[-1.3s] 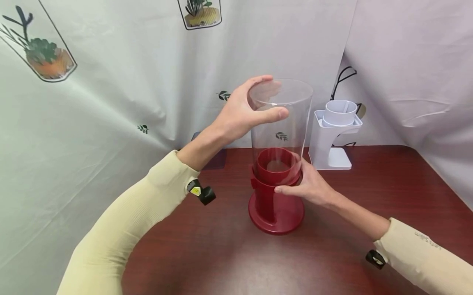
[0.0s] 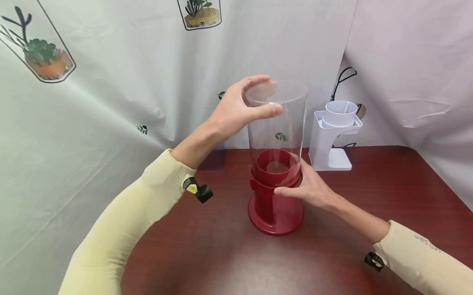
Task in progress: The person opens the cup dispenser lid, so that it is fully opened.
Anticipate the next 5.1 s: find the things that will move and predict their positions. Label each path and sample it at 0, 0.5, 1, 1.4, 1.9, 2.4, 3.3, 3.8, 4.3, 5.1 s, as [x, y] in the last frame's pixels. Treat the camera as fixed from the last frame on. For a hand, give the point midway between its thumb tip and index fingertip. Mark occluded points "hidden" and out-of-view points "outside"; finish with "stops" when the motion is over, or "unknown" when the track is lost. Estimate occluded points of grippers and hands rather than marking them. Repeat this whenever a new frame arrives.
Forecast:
clear cylindrical dispenser lid: [276, 132] [277, 133] [275, 131] [277, 133] [275, 131] [273, 129] [275, 127] [270, 125] [254, 126] [222, 130]
left hand: [272, 90] [273, 92] [271, 88] [272, 91] [270, 88] [268, 83] [270, 79] [263, 75] [243, 72] [201, 81]

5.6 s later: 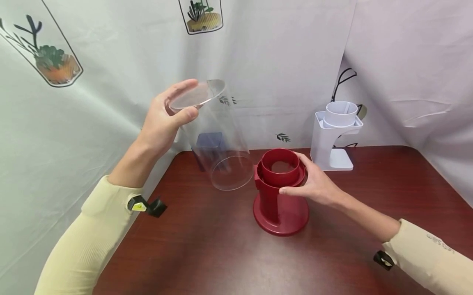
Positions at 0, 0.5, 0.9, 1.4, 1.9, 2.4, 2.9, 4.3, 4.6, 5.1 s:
clear cylindrical dispenser lid: [214, 136] [210, 148] [208, 155] [205, 164] [206, 168] stops
red cup dispenser base: [280, 192] [285, 191] [289, 191] [294, 190] [298, 190] [304, 189] [310, 187] [318, 185] [322, 183] [331, 179]
left hand: [192, 93] [191, 113] [191, 125] [192, 138] [192, 145] [192, 147] [191, 149] stops
right hand: [281, 173] [286, 172] [291, 172] [297, 170] [301, 170] [309, 169] [316, 167] [326, 165] [330, 163] [341, 159]

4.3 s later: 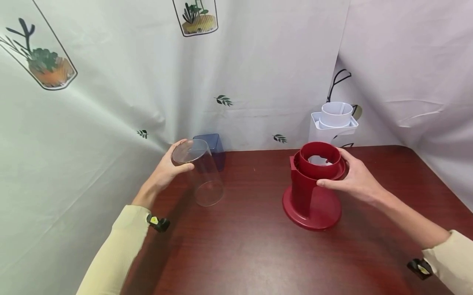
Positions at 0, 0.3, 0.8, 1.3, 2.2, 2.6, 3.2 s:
red cup dispenser base: [314, 185] [318, 184] [327, 179] [336, 174] [341, 171] stops
right hand: [321, 165] [326, 163] [336, 159] [348, 154] [354, 152] stops

